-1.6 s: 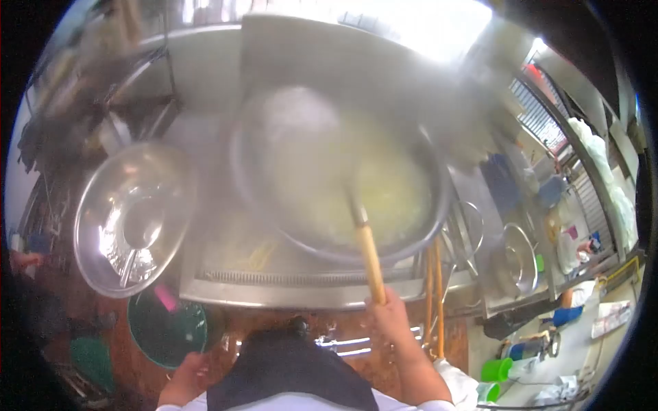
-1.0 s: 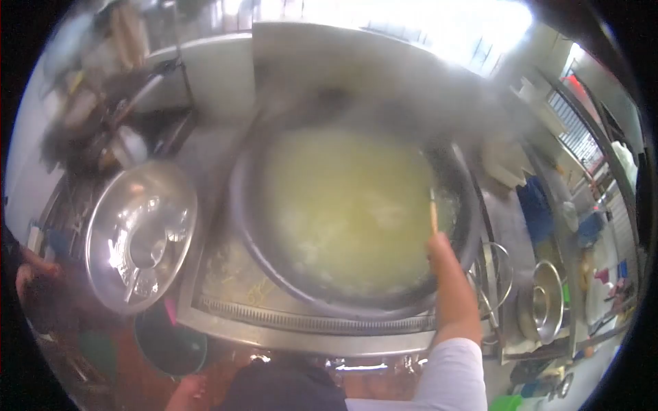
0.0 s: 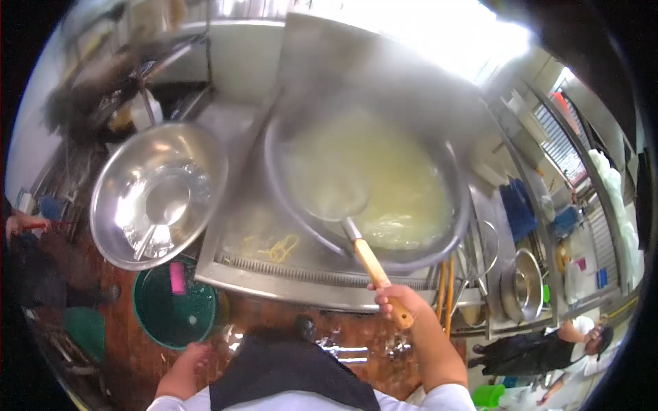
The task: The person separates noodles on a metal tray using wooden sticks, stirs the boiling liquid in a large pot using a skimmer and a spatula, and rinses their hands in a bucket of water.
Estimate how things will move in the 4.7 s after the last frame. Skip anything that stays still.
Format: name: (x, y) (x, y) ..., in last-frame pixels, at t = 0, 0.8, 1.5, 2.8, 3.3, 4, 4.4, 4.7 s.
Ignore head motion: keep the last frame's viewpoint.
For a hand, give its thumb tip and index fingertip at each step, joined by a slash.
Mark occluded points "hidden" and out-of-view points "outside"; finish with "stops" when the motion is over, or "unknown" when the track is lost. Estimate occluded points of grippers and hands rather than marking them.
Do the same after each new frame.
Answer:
mesh skimmer with wooden handle: (352, 228) (329, 261) (469, 183) (346, 206) (338, 248) (338, 249) (390, 191) (465, 171)
left hand: (208, 346)/(209, 352) (207, 336)/(207, 338) (208, 348)/(208, 353) (211, 347)/(210, 354) (208, 349)/(208, 353) (211, 347)/(209, 354) stops
right hand: (380, 293)/(371, 290) (349, 354)/(357, 337) (454, 234)/(456, 230) (369, 263)/(360, 257) (352, 343)/(356, 330) (354, 339)/(357, 328) (388, 275)/(392, 273) (460, 218)/(464, 215)

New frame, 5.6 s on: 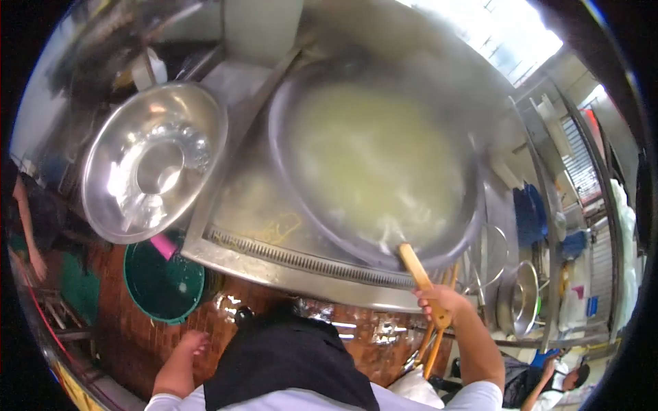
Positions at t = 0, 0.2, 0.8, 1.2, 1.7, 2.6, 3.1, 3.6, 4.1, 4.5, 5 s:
mesh skimmer with wooden handle: (399, 238) (376, 240) (349, 254) (344, 253) (396, 215) (417, 159) (380, 172) (352, 229) (335, 252) (348, 240) (489, 190)
left hand: (206, 334)/(205, 341) (201, 325)/(200, 333) (201, 318)/(198, 323) (198, 318)/(196, 324) (200, 312)/(199, 319) (219, 325)/(216, 324) (209, 316)/(206, 322) (202, 310)/(199, 313) (198, 311)/(196, 312) (202, 312)/(199, 309) (201, 300)/(200, 304)
right hand: (418, 296)/(416, 294) (403, 313)/(396, 308) (348, 355)/(353, 345) (351, 353)/(359, 340) (380, 312)/(384, 303) (409, 186)/(408, 187) (380, 229)/(378, 228) (357, 336)/(357, 320) (350, 357)/(361, 339) (346, 345)/(352, 328) (468, 238)/(472, 235)

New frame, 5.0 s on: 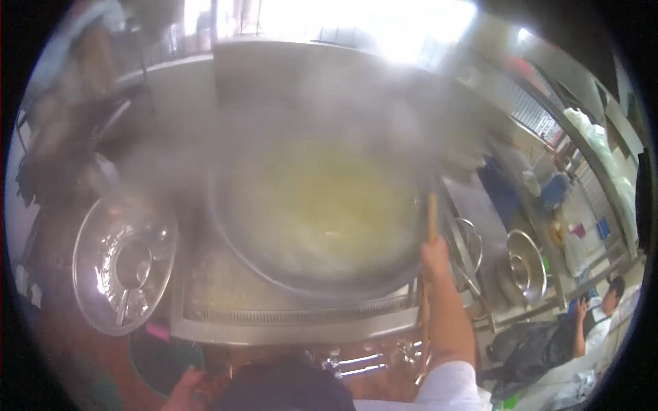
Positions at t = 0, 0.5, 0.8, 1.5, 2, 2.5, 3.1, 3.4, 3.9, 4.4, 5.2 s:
mesh skimmer with wooden handle: (432, 190) (373, 203) (345, 229) (292, 290) (283, 316) (319, 278) (429, 186) (394, 225) (342, 274) (305, 299) (282, 297)
left hand: (204, 373)/(205, 376) (218, 387)/(219, 387) (218, 389)/(217, 390) (212, 384)/(211, 387) (208, 389)/(207, 393) (212, 383)/(214, 389) (210, 394)/(212, 396) (216, 406)/(211, 405) (213, 394)/(214, 399) (207, 391)/(208, 399) (191, 370)/(192, 372)
right hand: (427, 244)/(432, 239) (383, 246)/(383, 248) (362, 279)/(365, 280) (322, 378)/(321, 367) (315, 405)/(316, 390) (337, 370)/(339, 360) (428, 240)/(432, 239) (408, 274)/(407, 276) (372, 337)/(371, 330) (332, 392)/(331, 378) (310, 389)/(313, 375)

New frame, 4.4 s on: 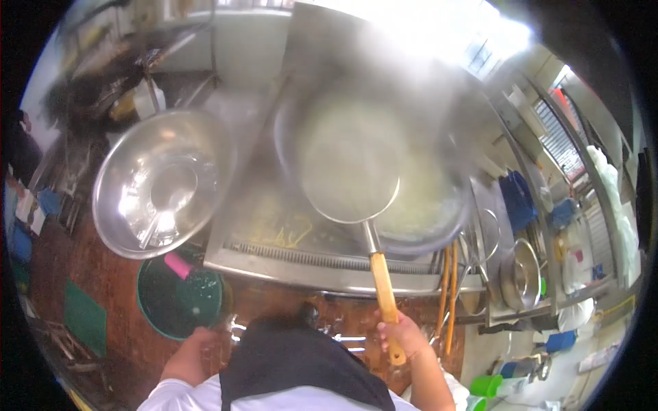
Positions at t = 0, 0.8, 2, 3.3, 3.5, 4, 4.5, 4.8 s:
mesh skimmer with wooden handle: (371, 234) (348, 230) (405, 152) (358, 250) (350, 258) (401, 207) (451, 171) (440, 216)
left hand: (217, 334)/(215, 342) (211, 307)/(212, 309) (238, 363)/(238, 368) (222, 352)/(223, 357) (227, 346)/(228, 347) (221, 366)/(222, 372) (255, 362)/(255, 363) (252, 377)/(255, 381)
right hand: (380, 327)/(378, 315) (356, 325)/(359, 312) (403, 186)/(403, 187) (357, 339)/(362, 327) (361, 349)/(363, 336) (403, 290)/(407, 284) (450, 207)/(447, 210) (446, 242)/(445, 243)

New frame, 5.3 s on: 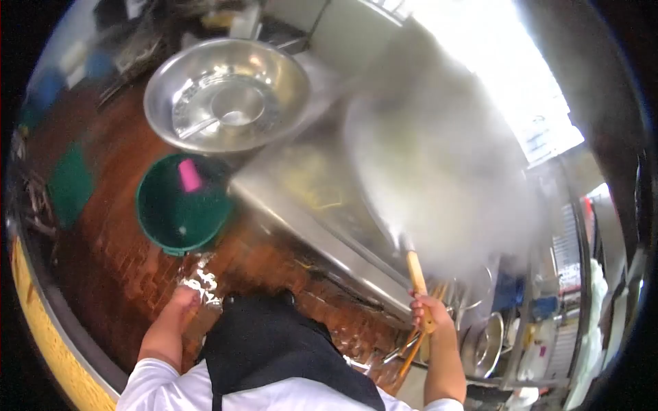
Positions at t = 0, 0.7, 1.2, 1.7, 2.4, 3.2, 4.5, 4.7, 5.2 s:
mesh skimmer with wooden handle: (407, 244) (371, 218) (388, 246) (456, 277) (453, 302) (433, 299) stops
long metal spatula: hidden hidden (475, 323) (475, 323) (475, 323) (475, 323) (485, 316) (486, 320) (516, 333)
left hand: (198, 293)/(196, 299) (190, 305)/(187, 309) (190, 306)/(188, 311) (241, 314)/(238, 316) (236, 297)/(231, 298) (266, 285)/(260, 285) (321, 312)/(305, 311) (359, 284)/(347, 285) (335, 312)/(322, 306)
right hand: (419, 296)/(411, 293) (344, 311)/(353, 301) (364, 323)/(376, 312) (427, 324)/(428, 322) (406, 313)/(411, 315) (404, 298)/(398, 299) (487, 355)/(489, 350) (489, 361)/(491, 356) (500, 378)/(505, 375)

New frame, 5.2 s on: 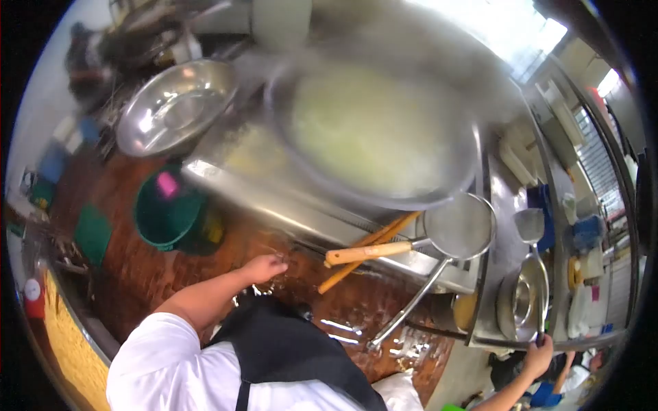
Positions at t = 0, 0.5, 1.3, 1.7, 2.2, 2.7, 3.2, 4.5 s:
long metal spatula: (542, 269) (346, 136) (177, 120) (183, 119) (236, 143) (232, 158) (235, 154) (223, 139)
left hand: (285, 269)/(277, 267) (207, 279)/(203, 287) (164, 257)/(166, 261) (163, 267)/(165, 273) (173, 247)/(174, 253) (159, 237)/(160, 243) (157, 257)/(154, 264) (173, 245)/(171, 252)
right hand: (535, 343)/(542, 336) (472, 228)/(481, 223) (208, 88)/(216, 89) (218, 92)/(228, 89) (310, 156)/(323, 153) (292, 201)/(305, 196) (288, 196)/(309, 203) (281, 173)/(298, 178)

